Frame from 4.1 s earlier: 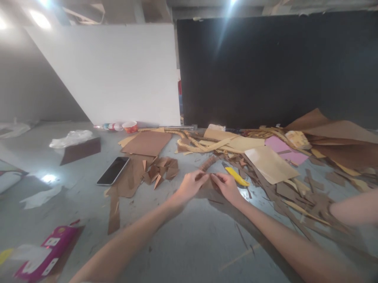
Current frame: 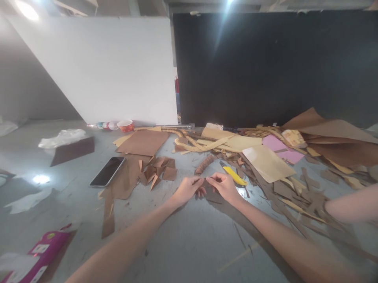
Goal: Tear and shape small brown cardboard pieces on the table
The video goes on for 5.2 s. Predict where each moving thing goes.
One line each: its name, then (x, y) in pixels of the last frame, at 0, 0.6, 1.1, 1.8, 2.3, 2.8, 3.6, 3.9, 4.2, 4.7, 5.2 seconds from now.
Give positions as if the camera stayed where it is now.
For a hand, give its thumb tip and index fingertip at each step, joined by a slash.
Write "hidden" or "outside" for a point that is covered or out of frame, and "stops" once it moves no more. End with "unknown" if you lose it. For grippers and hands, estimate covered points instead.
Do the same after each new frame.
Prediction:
left hand: (206, 179)/(207, 187) (207, 182)/(208, 187) (207, 182)/(208, 187) (206, 180)/(203, 190) (199, 186)/(200, 185) (202, 193)/(206, 183) (201, 192)/(206, 182) (201, 193)/(207, 181) (198, 193)/(205, 183) (196, 195)/(206, 182) (195, 191)/(206, 182)
right hand: (207, 177)/(212, 186) (206, 178)/(210, 185) (207, 176)/(211, 185) (205, 178)/(210, 189) (205, 178)/(210, 185) (206, 179)/(206, 176) (212, 183)/(205, 179) (212, 184)/(205, 180) (213, 183)/(206, 181) (212, 185)/(206, 182) (213, 186)/(207, 184)

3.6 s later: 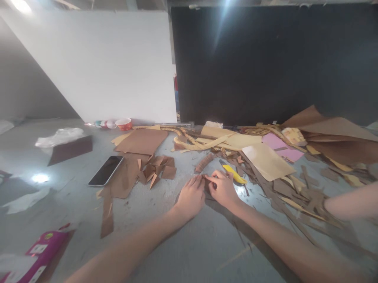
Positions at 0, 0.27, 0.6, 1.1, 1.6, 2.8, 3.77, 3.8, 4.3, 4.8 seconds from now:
left hand: (200, 191)/(206, 181) (200, 192)/(206, 180) (198, 191)/(204, 182) (195, 194)/(205, 181) (194, 190)/(206, 181) (196, 189)/(204, 187) stops
right hand: (212, 182)/(205, 178) (212, 183)/(205, 179) (213, 182)/(206, 180) (212, 183)/(205, 180) (213, 185)/(206, 183) (212, 185)/(209, 184) (204, 187)/(203, 186) stops

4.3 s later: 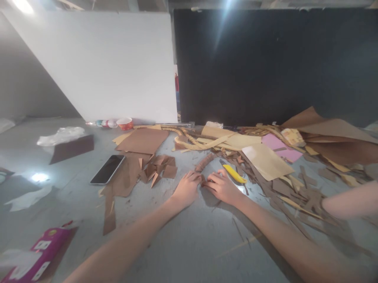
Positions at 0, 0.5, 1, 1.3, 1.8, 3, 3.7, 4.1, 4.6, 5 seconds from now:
right hand: (205, 186)/(203, 186) (206, 183)/(206, 186) (209, 179)/(210, 182) (210, 178)/(212, 182) (211, 182)/(214, 187) (209, 179)/(212, 182) (206, 181)/(203, 186) unknown

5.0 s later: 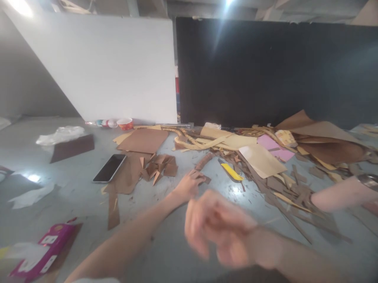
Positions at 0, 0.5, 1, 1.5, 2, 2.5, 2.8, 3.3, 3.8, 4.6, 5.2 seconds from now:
left hand: (198, 182)/(206, 182) (202, 182)/(201, 180) (206, 183)/(207, 179) (208, 183)/(208, 181) (199, 183)/(211, 180) (199, 186)/(208, 185) (199, 186)/(208, 186) (199, 185)/(209, 184) (201, 187)/(210, 183) (203, 188)/(208, 185) (204, 189)/(210, 186)
right hand: (206, 215)/(197, 200) (207, 185)/(209, 182) (206, 184)/(206, 182) (210, 181)/(210, 186) (214, 183)/(211, 187) (212, 185)/(211, 187) (212, 180)/(212, 185) (212, 178)/(215, 183) (212, 178)/(214, 183) (216, 185)/(218, 192) (215, 186)/(215, 192)

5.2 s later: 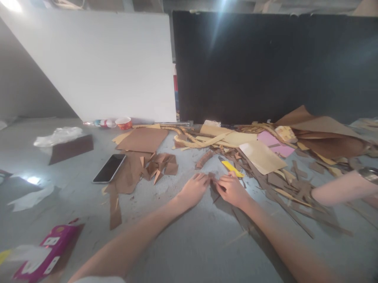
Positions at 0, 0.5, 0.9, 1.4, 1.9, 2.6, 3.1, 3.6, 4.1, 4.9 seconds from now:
left hand: (205, 187)/(211, 183) (203, 185)/(210, 180) (203, 187)/(209, 183) (203, 187)/(209, 182) (205, 189)/(214, 182) (205, 187)/(213, 182) (204, 188)/(213, 180) (203, 186)/(213, 180) (208, 181)/(209, 182) (207, 175)/(207, 181)
right hand: (216, 184)/(216, 190) (212, 188)/(213, 195) (219, 177)/(219, 180) (213, 179)/(216, 183) (216, 176)/(217, 179) (216, 182)/(216, 186) (220, 186)/(221, 192) (215, 181)/(216, 185) (212, 176)/(213, 184) (209, 178)/(213, 185)

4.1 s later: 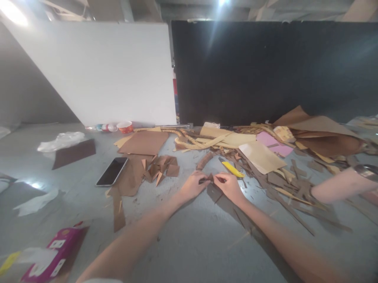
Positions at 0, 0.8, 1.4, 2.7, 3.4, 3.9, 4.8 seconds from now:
left hand: (210, 181)/(210, 182) (208, 176)/(208, 181) (208, 177)/(208, 182) (205, 171)/(207, 174) (211, 179)/(211, 182) (210, 180)/(211, 182) (201, 177)/(204, 173)
right hand: (214, 177)/(215, 184) (210, 178)/(215, 186) (211, 180)/(210, 178) (215, 179)/(208, 180) (213, 177)/(215, 184) (212, 177)/(213, 182) (217, 174)/(216, 176)

